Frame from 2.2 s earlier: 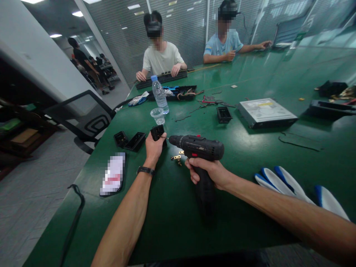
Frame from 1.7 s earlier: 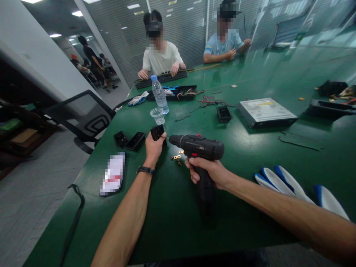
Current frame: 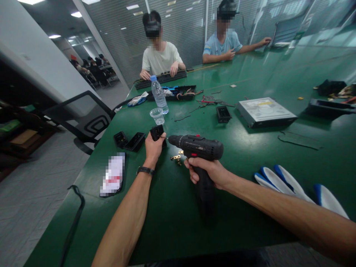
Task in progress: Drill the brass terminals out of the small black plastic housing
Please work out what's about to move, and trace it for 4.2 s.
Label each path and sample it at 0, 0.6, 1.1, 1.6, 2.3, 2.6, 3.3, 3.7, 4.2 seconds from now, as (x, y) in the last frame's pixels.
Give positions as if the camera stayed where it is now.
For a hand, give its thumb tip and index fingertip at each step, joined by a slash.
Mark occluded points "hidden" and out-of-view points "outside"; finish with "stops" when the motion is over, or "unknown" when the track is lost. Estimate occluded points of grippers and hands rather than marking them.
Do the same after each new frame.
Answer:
right hand: (190, 161)/(189, 167) (190, 161)/(189, 168) (190, 161)/(189, 166) (192, 159)/(190, 165) (191, 159)/(191, 167) (191, 160)/(190, 167) (191, 159)/(189, 166) (194, 155)/(192, 162) (194, 157)/(193, 164)

